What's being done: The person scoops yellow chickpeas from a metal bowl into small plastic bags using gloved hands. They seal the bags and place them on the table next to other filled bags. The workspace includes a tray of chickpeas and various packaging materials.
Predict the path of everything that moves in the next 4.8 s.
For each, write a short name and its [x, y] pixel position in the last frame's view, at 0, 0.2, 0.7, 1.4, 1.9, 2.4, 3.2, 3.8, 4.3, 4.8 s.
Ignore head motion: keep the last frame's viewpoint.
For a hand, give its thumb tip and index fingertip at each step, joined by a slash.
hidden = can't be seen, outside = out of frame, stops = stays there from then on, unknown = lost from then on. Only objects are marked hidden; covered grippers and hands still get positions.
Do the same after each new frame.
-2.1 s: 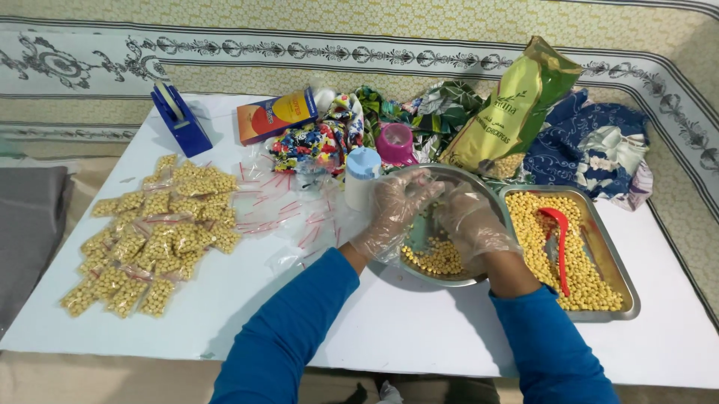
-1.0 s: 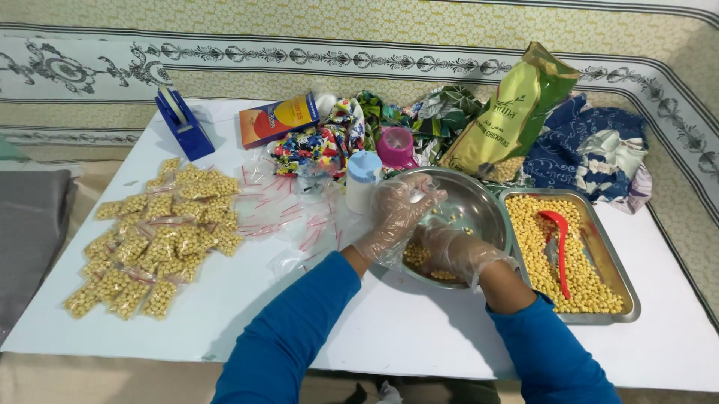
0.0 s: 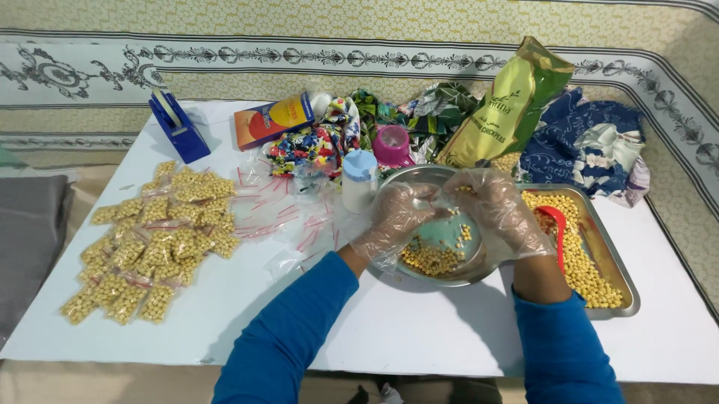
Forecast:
small clear zip bag of chickpeas: [425, 206] [424, 206] [424, 208] [416, 202] [410, 195] [406, 189] [424, 206] stops
left hand: [451, 216]/[438, 197] [457, 217]/[444, 198] [455, 217]/[442, 196] [440, 199]/[431, 181] [441, 191]/[434, 177] [437, 188]/[425, 170] [442, 213]/[440, 201] [453, 217]/[441, 203] stops
right hand: [446, 198]/[440, 190] [438, 199]/[431, 192] [437, 200]/[432, 190] [452, 214]/[443, 203] [421, 270]/[425, 239] [423, 256]/[418, 250] [448, 202]/[445, 194] [436, 207]/[431, 192] [443, 194]/[437, 180] [447, 191]/[432, 179]

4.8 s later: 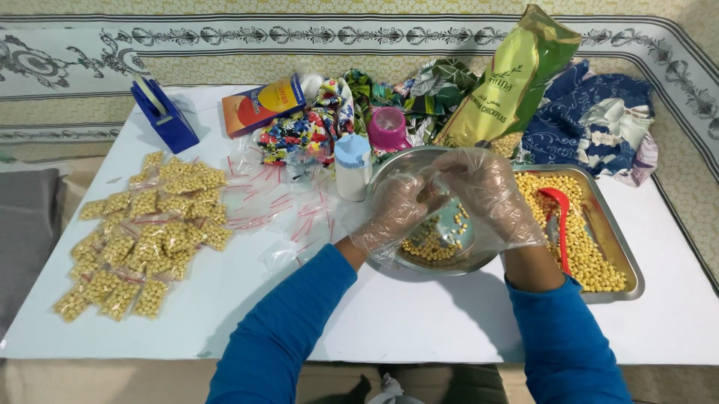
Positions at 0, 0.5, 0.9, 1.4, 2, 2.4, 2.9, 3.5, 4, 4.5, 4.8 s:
small clear zip bag of chickpeas: [427, 194] [430, 188] [432, 193] [434, 190] [433, 186] [427, 190] [419, 191] [406, 179] [405, 180] [410, 182] [411, 183]
left hand: [452, 199]/[436, 193] [437, 195]/[441, 164] [444, 210]/[443, 191] [433, 200]/[442, 172] [430, 188]/[434, 179] [449, 200]/[440, 161] [438, 193]/[437, 167] [432, 171]/[418, 147] [431, 173]/[418, 147] [434, 182]/[425, 152] [431, 182]/[428, 155]
right hand: [445, 177]/[430, 165] [436, 184]/[429, 178] [443, 181]/[439, 180] [447, 181]/[446, 178] [452, 173]/[446, 174] [441, 176]/[438, 178] [415, 187]/[413, 179] [410, 211]/[403, 209] [413, 253]/[424, 229] [414, 238]/[419, 223] [427, 204]/[427, 198]

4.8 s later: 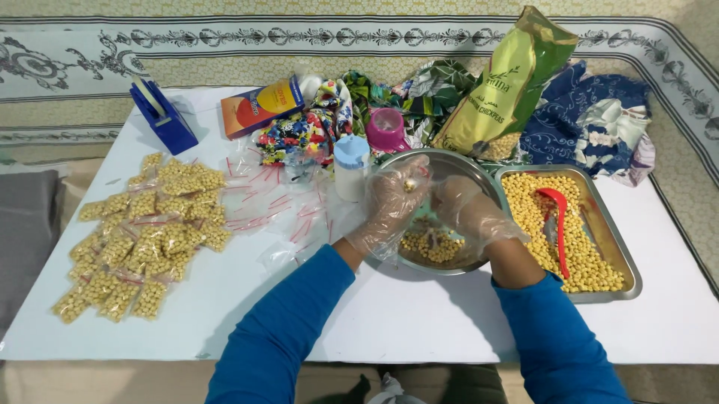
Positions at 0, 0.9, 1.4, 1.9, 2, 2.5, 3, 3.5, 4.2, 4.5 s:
small clear zip bag of chickpeas: [411, 184] [421, 196] [420, 194] [405, 179] [404, 177] [403, 174] [410, 183] [423, 194] stops
left hand: [431, 183]/[427, 156] [416, 194]/[416, 191] [420, 193]/[417, 190] [427, 174]/[416, 151] [424, 171]/[411, 149] [425, 169]/[410, 143] [431, 183]/[425, 155] [442, 194]/[441, 176] [441, 195]/[436, 182] [439, 192]/[440, 183]
right hand: [427, 204]/[427, 199] [429, 181]/[423, 173] [435, 174]/[422, 165] [456, 231]/[435, 211] [452, 232]/[433, 213] [428, 220]/[419, 210] [437, 206]/[432, 203] [441, 182]/[437, 179] [432, 185]/[429, 172] [434, 177]/[426, 170]

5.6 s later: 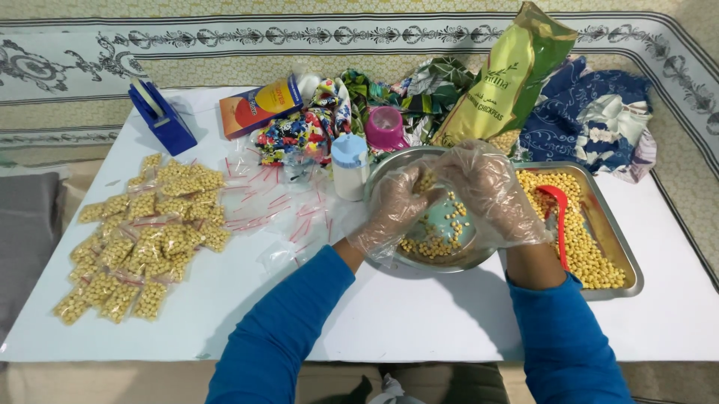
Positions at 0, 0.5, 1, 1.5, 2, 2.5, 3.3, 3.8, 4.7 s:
small clear zip bag of chickpeas: [426, 182] [414, 177] [405, 174] [406, 173] [411, 178] [412, 179] [425, 193] stops
left hand: [437, 189]/[437, 173] [426, 179]/[422, 170] [431, 167]/[420, 158] [431, 165]/[419, 157] [439, 172]/[424, 153] [438, 173]/[426, 159] [446, 201]/[432, 193] [450, 200]/[436, 189] [444, 203]/[425, 189]
right hand: [437, 168]/[435, 166] [424, 169]/[416, 157] [434, 210]/[436, 205] [434, 218]/[418, 217] [424, 244]/[411, 240] [425, 234]/[425, 233] [437, 185]/[432, 174] [431, 185]/[432, 170] [448, 174]/[428, 160]

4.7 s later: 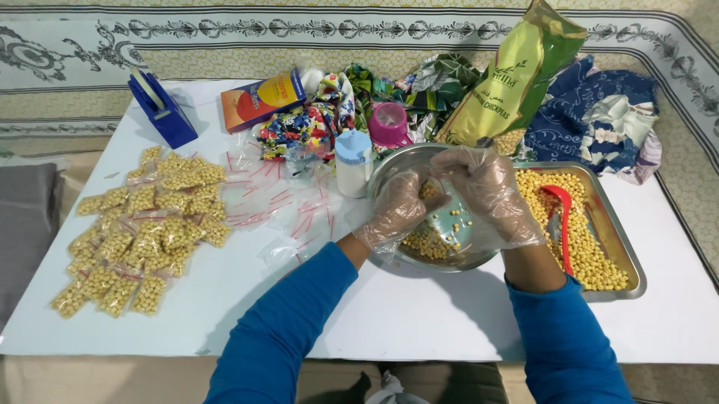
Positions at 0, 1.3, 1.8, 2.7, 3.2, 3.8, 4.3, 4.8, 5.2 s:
small clear zip bag of chickpeas: [429, 190] [431, 176] [435, 186] [357, 192] [221, 234] [145, 260] hidden hidden hidden
left hand: [446, 200]/[428, 185] [449, 183]/[440, 164] [437, 166]/[440, 157] [353, 177]/[346, 173] [205, 216]/[208, 215] [115, 231]/[118, 233] [149, 254]/[128, 231] [143, 247]/[110, 226] [207, 214]/[193, 194]
right hand: [451, 171]/[432, 156] [450, 167]/[442, 162] [446, 179]/[437, 172] [361, 173]/[364, 166] [222, 213]/[217, 213] [152, 242]/[160, 241] [154, 246]/[143, 222] [171, 254]/[156, 223] [240, 199]/[226, 169]

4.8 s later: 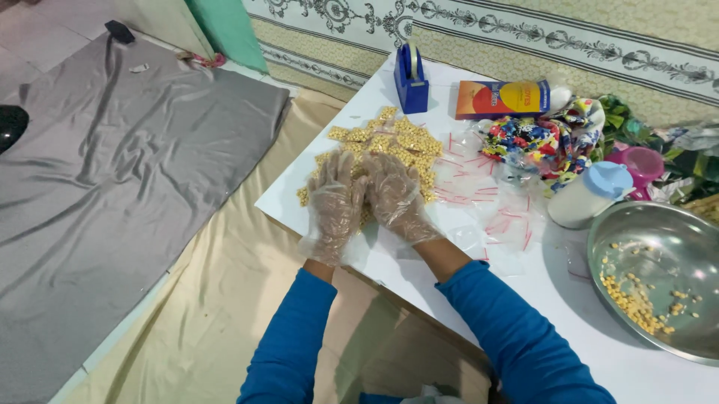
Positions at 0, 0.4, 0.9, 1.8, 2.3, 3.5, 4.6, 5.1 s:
empty clear zip bag: hidden hidden hidden [500, 184] [493, 175] [566, 209] outside outside
left hand: [367, 179]/[351, 152] [441, 176]/[441, 154] [484, 198]/[481, 194] [506, 169]/[505, 170] [494, 159]/[495, 165] [591, 213]/[588, 186] [707, 256]/outside outside
right hand: [368, 193]/[369, 163] [447, 175]/[450, 144] [498, 200]/[503, 189] [493, 194]/[515, 188] [513, 185]/[517, 181] [690, 214]/[698, 210] outside outside

